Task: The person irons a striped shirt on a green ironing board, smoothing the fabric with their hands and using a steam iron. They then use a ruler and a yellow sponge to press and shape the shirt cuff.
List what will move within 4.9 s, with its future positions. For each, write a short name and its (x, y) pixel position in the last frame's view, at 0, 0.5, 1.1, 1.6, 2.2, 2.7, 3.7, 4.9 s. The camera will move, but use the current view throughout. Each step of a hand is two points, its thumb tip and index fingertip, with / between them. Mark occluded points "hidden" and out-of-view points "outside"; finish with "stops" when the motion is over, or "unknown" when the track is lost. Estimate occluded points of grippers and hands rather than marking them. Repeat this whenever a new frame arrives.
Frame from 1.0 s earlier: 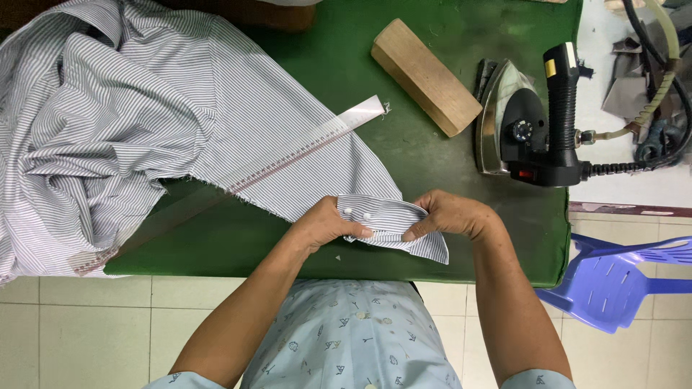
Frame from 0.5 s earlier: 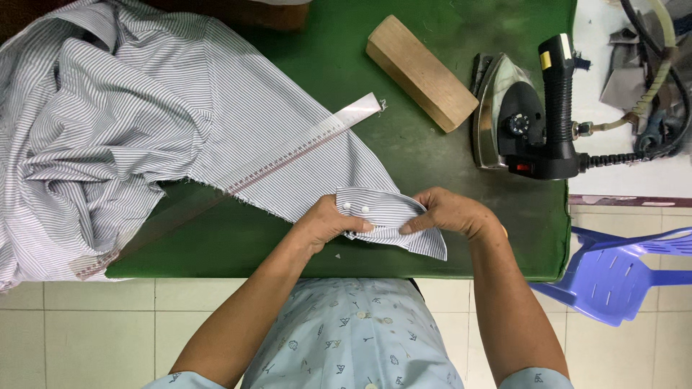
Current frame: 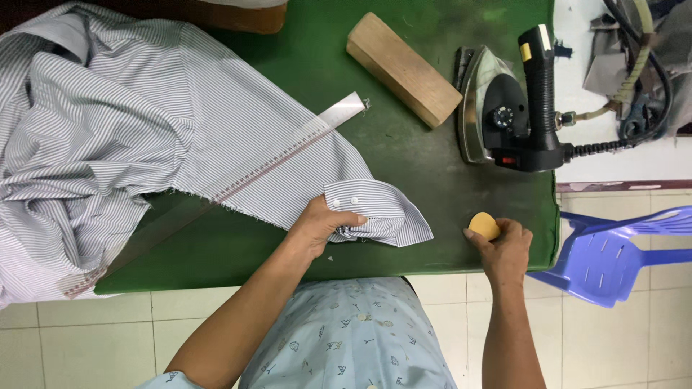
yellow tailor's chalk: (483, 227) (395, 225) (412, 226) (389, 169) (391, 165) (401, 163) (374, 207) (479, 211)
left hand: (368, 230)/(359, 206) (376, 228)/(363, 205) (371, 227)/(357, 205) (370, 231)/(359, 203) (354, 235)/(346, 224) (346, 217)/(339, 217) (354, 231)/(359, 225) (329, 249)/(331, 232)
right hand: (466, 239)/(498, 228) (385, 233)/(398, 211) (396, 238)/(412, 231) (392, 169)/(391, 177) (393, 164)/(392, 168) (405, 166)/(402, 169) (368, 210)/(373, 192) (476, 233)/(478, 252)

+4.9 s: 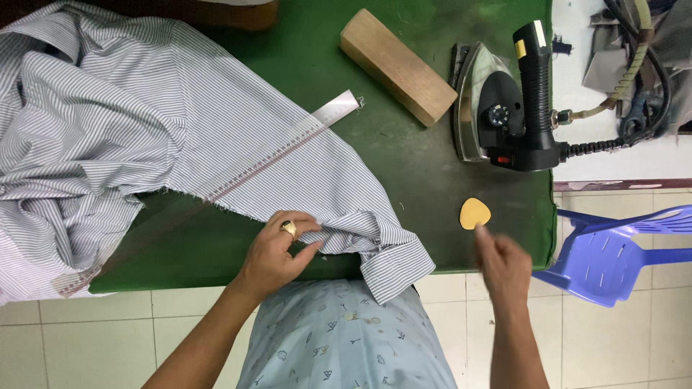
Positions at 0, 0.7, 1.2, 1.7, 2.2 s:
striped shirt: (137, 148) (139, 148) (151, 143) (147, 146) (143, 146)
yellow tailor's chalk: (474, 214) (474, 214) (474, 214) (482, 214) (497, 218)
clear plastic ruler: (210, 194) (210, 194) (210, 194) (208, 190) (180, 175)
left hand: (322, 250)/(324, 233) (355, 239)/(359, 233) (331, 219)/(332, 208) (245, 175)/(234, 159) (276, 163)/(273, 156)
right hand: (472, 234)/(475, 253) (453, 228)/(450, 226) (484, 239)/(485, 234) (467, 227)/(498, 217) (398, 200)/(414, 166)

